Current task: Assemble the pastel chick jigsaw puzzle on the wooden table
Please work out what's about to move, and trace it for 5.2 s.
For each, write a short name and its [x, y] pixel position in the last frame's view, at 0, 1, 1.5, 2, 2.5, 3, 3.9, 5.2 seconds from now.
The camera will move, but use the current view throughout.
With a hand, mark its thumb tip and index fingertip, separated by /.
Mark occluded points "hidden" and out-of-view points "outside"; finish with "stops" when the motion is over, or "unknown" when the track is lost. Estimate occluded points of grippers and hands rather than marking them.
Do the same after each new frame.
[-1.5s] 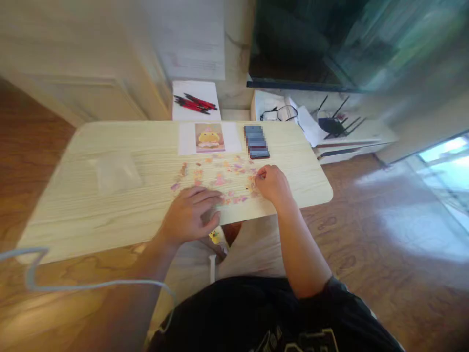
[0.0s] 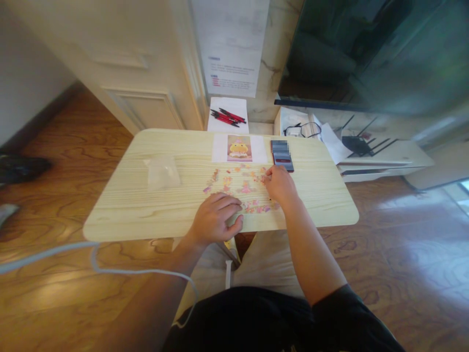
small lilac puzzle piece: hidden [260, 198] [279, 186] [278, 184] [279, 184] [264, 190] hidden hidden
left hand: [240, 218]/[243, 214] [240, 217]/[243, 214] [240, 217]/[243, 214] [241, 217]/[244, 212] [240, 218]/[244, 214] [240, 218]/[243, 215] [239, 215]/[244, 209] [208, 192]/[216, 194]
right hand: [265, 178]/[267, 176] [263, 198]/[263, 200] [287, 190]/[282, 186] [280, 187]/[279, 185] [282, 186]/[281, 185] [271, 192]/[264, 192] [287, 193]/[286, 190] [251, 199]/[244, 199]

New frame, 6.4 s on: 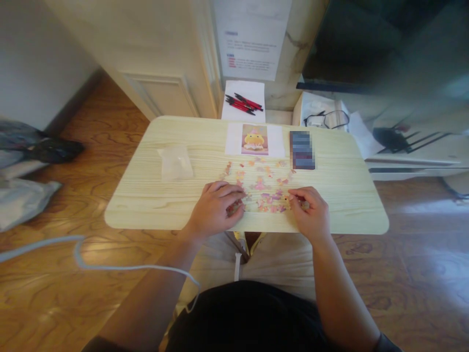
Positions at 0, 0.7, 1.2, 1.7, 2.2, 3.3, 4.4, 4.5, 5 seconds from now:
left hand: [242, 206]/[248, 199] [241, 201]/[245, 189] [240, 202]/[247, 189] [236, 202]/[243, 190] [239, 204]/[246, 192] [244, 209]/[250, 193] [244, 209]/[249, 196] stops
right hand: [293, 197]/[288, 193] [291, 197]/[286, 194] [291, 198]/[286, 195] [291, 198]/[286, 195] [291, 198]/[286, 195] [282, 201]/[280, 191] stops

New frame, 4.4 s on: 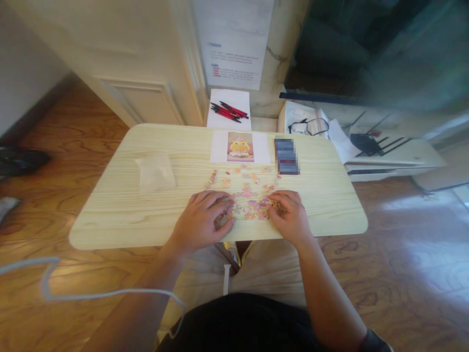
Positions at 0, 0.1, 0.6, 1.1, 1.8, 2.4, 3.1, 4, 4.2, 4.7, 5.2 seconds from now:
small pale pink puzzle piece: hidden hidden hidden hidden hidden hidden hidden [265, 170] [264, 172] [255, 188] [250, 193]
right hand: [270, 206]/[268, 199] [270, 206]/[267, 199] [270, 206]/[267, 200] [271, 205]/[267, 200] [270, 205]/[267, 200] [271, 205]/[267, 201] [270, 171]/[267, 168] [267, 170]/[266, 172] [266, 172]/[263, 173] [257, 190]/[255, 189] [252, 195]/[252, 195]

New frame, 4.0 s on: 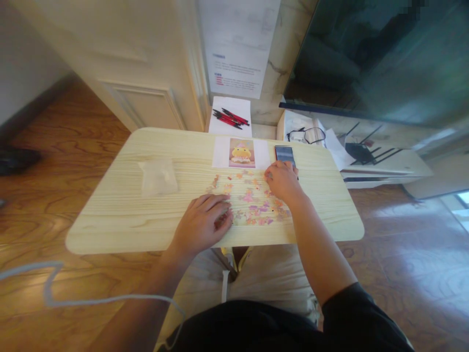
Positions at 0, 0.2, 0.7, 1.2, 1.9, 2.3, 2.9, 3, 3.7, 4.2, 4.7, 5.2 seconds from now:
small pale pink puzzle piece: [265, 176] [265, 178] [256, 194] [252, 199] [267, 181] [272, 188] hidden hidden hidden hidden hidden hidden
left hand: [229, 216]/[232, 210] [229, 217]/[232, 210] [229, 217]/[233, 210] [229, 217]/[233, 210] [229, 216]/[232, 209] [230, 218]/[233, 209] [231, 217]/[234, 203] [231, 218]/[234, 205] [229, 218]/[232, 207] [229, 218]/[233, 207] [206, 207]/[219, 198] [211, 206]/[212, 195]
right hand: [268, 176]/[266, 178] [266, 178]/[264, 179] [258, 196]/[257, 194] [254, 200]/[254, 201] [270, 183]/[268, 182] [277, 191]/[274, 190] [290, 204]/[284, 200] [288, 204]/[283, 200] [269, 199]/[264, 195] [286, 196]/[279, 188] [294, 201]/[284, 195] [288, 202]/[282, 197]

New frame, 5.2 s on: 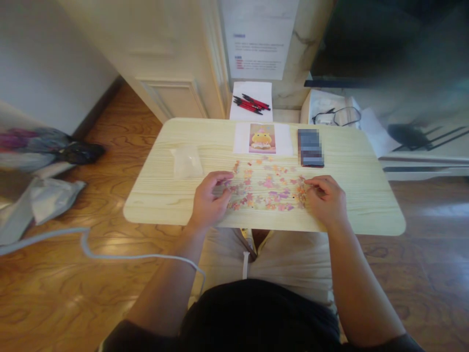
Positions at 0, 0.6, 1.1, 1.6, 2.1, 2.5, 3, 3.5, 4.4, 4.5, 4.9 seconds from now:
left hand: [232, 188]/[232, 178] [248, 201]/[250, 192] [245, 201]/[252, 194] [246, 200]/[251, 194] [247, 199]/[251, 193] [246, 197]/[249, 194] [246, 198]/[248, 196] [247, 197]/[249, 193] [250, 203]/[255, 192] [253, 203]/[259, 190] [258, 207]/[266, 188]
right hand: [310, 188]/[304, 183] [310, 187]/[305, 183] [309, 187]/[305, 183] [309, 187]/[304, 184] [309, 187]/[304, 184] [309, 186]/[304, 183] [309, 187]/[304, 183] [308, 187]/[303, 184] [288, 197]/[282, 189] [283, 198]/[276, 189] [276, 202]/[270, 186]

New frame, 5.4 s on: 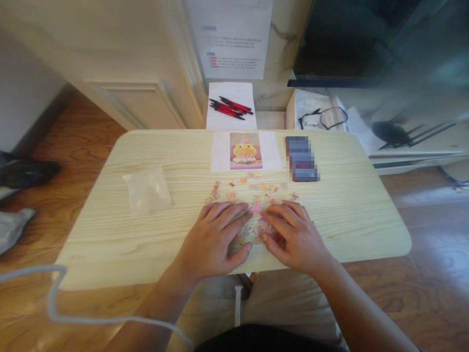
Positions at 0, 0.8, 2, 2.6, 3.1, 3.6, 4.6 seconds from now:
left hand: [248, 244]/[256, 215] [249, 248]/[262, 214] [185, 220]/[205, 194] [160, 216]/[199, 189] [186, 210]/[212, 192] [224, 214]/[231, 196] [239, 219]/[241, 202]
right hand: [267, 236]/[259, 216] [269, 233]/[263, 216] [275, 229]/[270, 219] [276, 228]/[271, 220] [279, 224]/[276, 219] [282, 222]/[278, 221] [296, 215]/[285, 214]

